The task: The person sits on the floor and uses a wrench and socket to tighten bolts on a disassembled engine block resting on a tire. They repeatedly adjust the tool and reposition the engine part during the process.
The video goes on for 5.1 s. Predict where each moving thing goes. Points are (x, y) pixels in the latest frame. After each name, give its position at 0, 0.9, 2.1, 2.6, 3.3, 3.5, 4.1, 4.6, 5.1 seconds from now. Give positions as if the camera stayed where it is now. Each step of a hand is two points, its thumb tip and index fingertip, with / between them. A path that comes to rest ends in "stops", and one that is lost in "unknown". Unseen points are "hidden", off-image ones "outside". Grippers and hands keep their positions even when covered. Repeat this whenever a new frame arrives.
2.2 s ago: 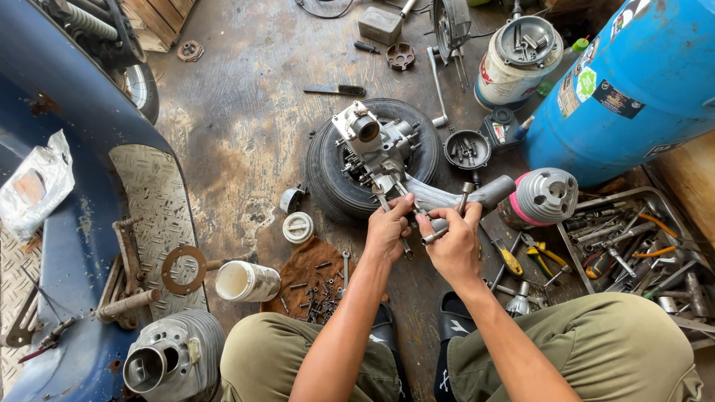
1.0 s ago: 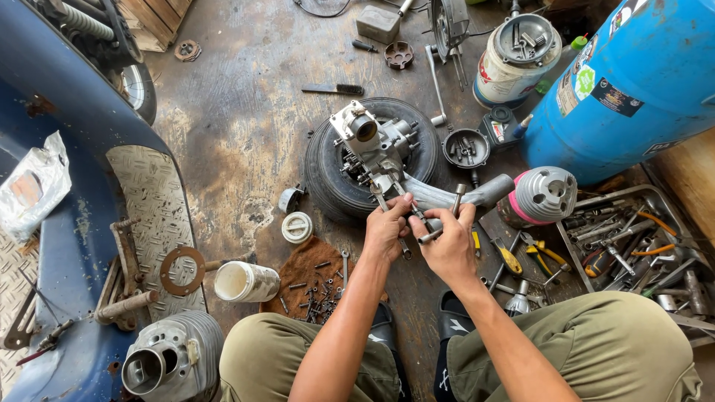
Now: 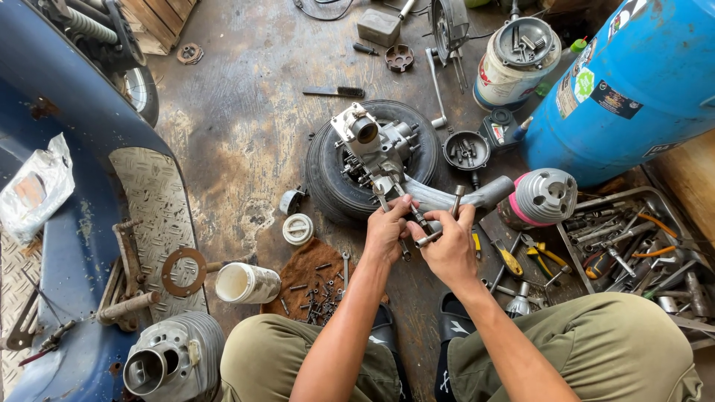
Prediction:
Y-shaped socket wrench: (444, 227) (443, 227) (444, 228) (445, 227) (445, 227) (446, 227) (444, 230) (443, 231) (423, 242)
steel combination wrench: (392, 226) (393, 226) (393, 226) (394, 226) (395, 226) (395, 226) (395, 227) (395, 228) (376, 227)
long threaded metal stud: (404, 199) (404, 198) (404, 199) (405, 198) (406, 198) (406, 198) (406, 199) (405, 201) (388, 219)
left hand: (407, 194)/(409, 199) (408, 195)/(410, 203) (408, 194)/(410, 199) (411, 196)/(411, 202) (408, 196)/(411, 197) (411, 197)/(412, 205) (410, 197)/(410, 204) (408, 193)/(412, 199) (384, 201)/(393, 212)
right hand: (409, 227)/(427, 220) (414, 224)/(426, 219) (417, 221)/(427, 223) (414, 223)/(429, 224) (416, 225)/(428, 221) (412, 226)/(430, 220) (413, 231)/(428, 221) (415, 232)/(427, 224) (401, 243)/(411, 233)

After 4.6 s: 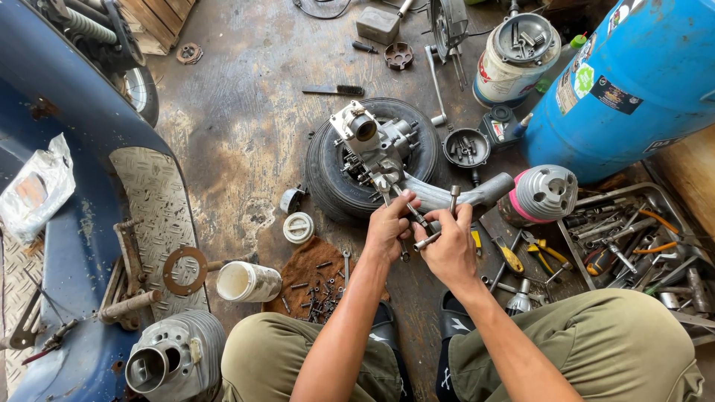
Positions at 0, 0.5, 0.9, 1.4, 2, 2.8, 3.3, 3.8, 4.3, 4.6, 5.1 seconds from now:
Y-shaped socket wrench: (442, 228) (424, 240) (389, 276) (401, 268) (418, 257) stops
steel combination wrench: (394, 226) (376, 224) (358, 249) (353, 263) (362, 265) (361, 258) (361, 278) stops
long threaded metal stud: (404, 199) (388, 216) (377, 265) (393, 256) (393, 261) (384, 255) stops
left hand: (408, 190)/(411, 196) (384, 199)/(393, 209) (368, 241)/(370, 255) (362, 267)/(354, 266) (364, 268)/(363, 264) (359, 255)/(360, 255) (374, 246)/(376, 243) (378, 245)/(378, 242) (377, 242)/(378, 241) stops
right hand: (415, 229)/(427, 222) (401, 240)/(411, 230) (380, 281)/(389, 275) (396, 276)/(406, 270) (423, 272)/(424, 263) (384, 278)/(386, 273) (384, 277)/(384, 271) (387, 281)/(385, 271) stops

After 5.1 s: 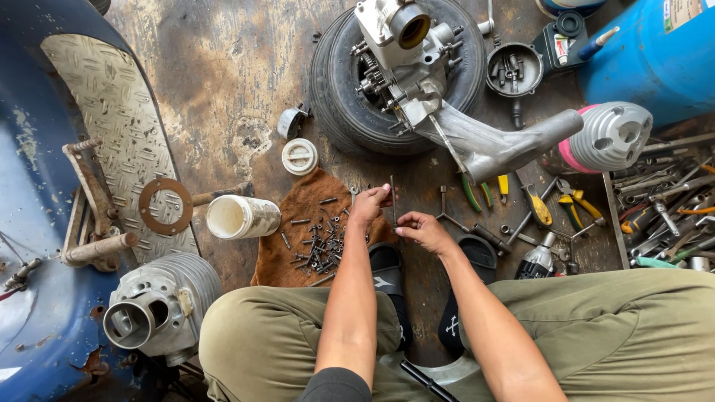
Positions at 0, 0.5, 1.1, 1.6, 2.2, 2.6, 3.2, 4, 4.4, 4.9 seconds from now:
long threaded metal stud: (393, 202) (393, 203) (393, 203) (399, 194) (410, 193) stops
left hand: (389, 185)/(391, 189) (389, 183)/(392, 189) (387, 182)/(392, 188) (386, 192)/(389, 182) (384, 194)/(386, 189) (385, 195)/(384, 191) (380, 193)/(379, 198) stops
right hand: (399, 233)/(398, 222) (398, 233)/(398, 223) (402, 230)/(403, 220) (427, 201)/(421, 198) (442, 190)/(436, 189) (440, 191)/(437, 189) (438, 187)/(435, 202) stops

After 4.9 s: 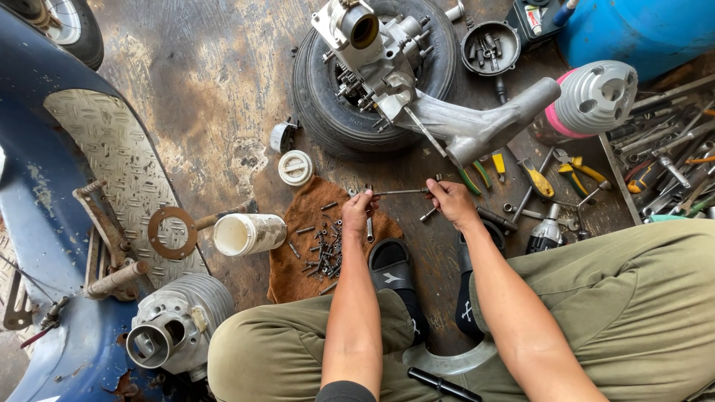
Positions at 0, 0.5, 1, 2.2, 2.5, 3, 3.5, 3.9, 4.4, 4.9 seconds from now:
long threaded metal stud: (400, 192) (400, 192) (399, 192) (398, 192) (398, 193) (398, 198) (398, 199) (403, 202) (390, 207) (390, 207)
left hand: (370, 192)/(374, 198) (370, 193)/(374, 199) (370, 193)/(375, 199) (365, 192)/(374, 196) (368, 192)/(374, 195) (372, 201)/(371, 197) (377, 206)/(372, 201) (382, 212)/(381, 208) (335, 167)/(336, 151) (344, 132)/(338, 89)
right hand: (428, 180)/(428, 197) (428, 181)/(428, 198) (428, 180)/(427, 198) (427, 185)/(426, 196) (427, 186)/(425, 195) (426, 200)/(425, 190) (423, 204)/(422, 194) (428, 205)/(427, 194) (399, 225)/(406, 227) (456, 148)/(448, 142)

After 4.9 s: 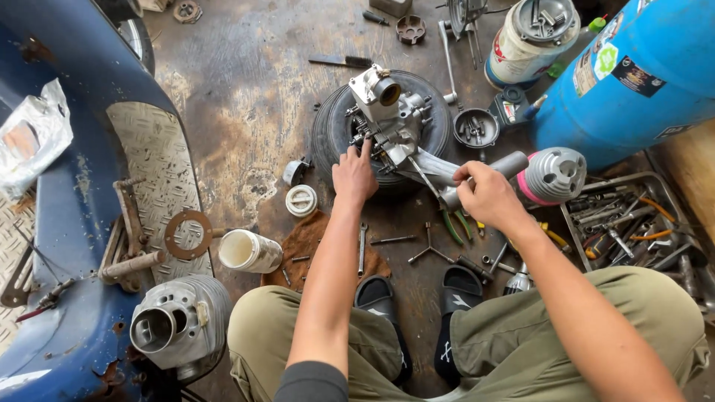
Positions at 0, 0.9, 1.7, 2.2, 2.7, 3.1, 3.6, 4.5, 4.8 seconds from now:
silver engine casing with swing arm: (395, 127) (399, 130) (392, 133) (390, 132) (394, 150) (398, 171) (397, 169) (392, 158) (387, 176)
left hand: (365, 173)/(366, 137) (368, 168)/(369, 152) (361, 165)/(357, 156) (345, 160)/(345, 153) (334, 121)/(337, 128) (360, 114)/(361, 115) (365, 113)/(371, 120) (377, 81)/(376, 86) (380, 104)/(375, 109)
right hand: (465, 189)/(459, 185) (463, 185)/(452, 173) (454, 190)/(447, 173) (451, 194)/(447, 178) (432, 200)/(438, 165) (424, 202)/(435, 178) (420, 208)/(433, 181) (375, 188)/(402, 173) (363, 214)/(377, 205)

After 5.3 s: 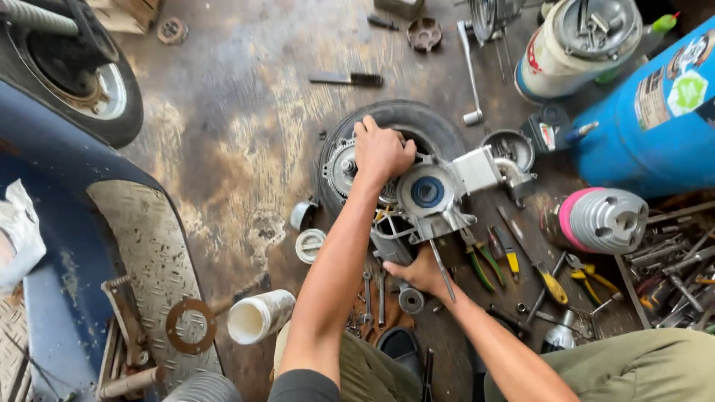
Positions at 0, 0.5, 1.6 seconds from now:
left hand: (411, 144)/(402, 148) (420, 145)/(403, 150) (440, 159)/(422, 154)
right hand: (378, 266)/(394, 245) (389, 274)/(404, 252) (394, 279)/(403, 264)

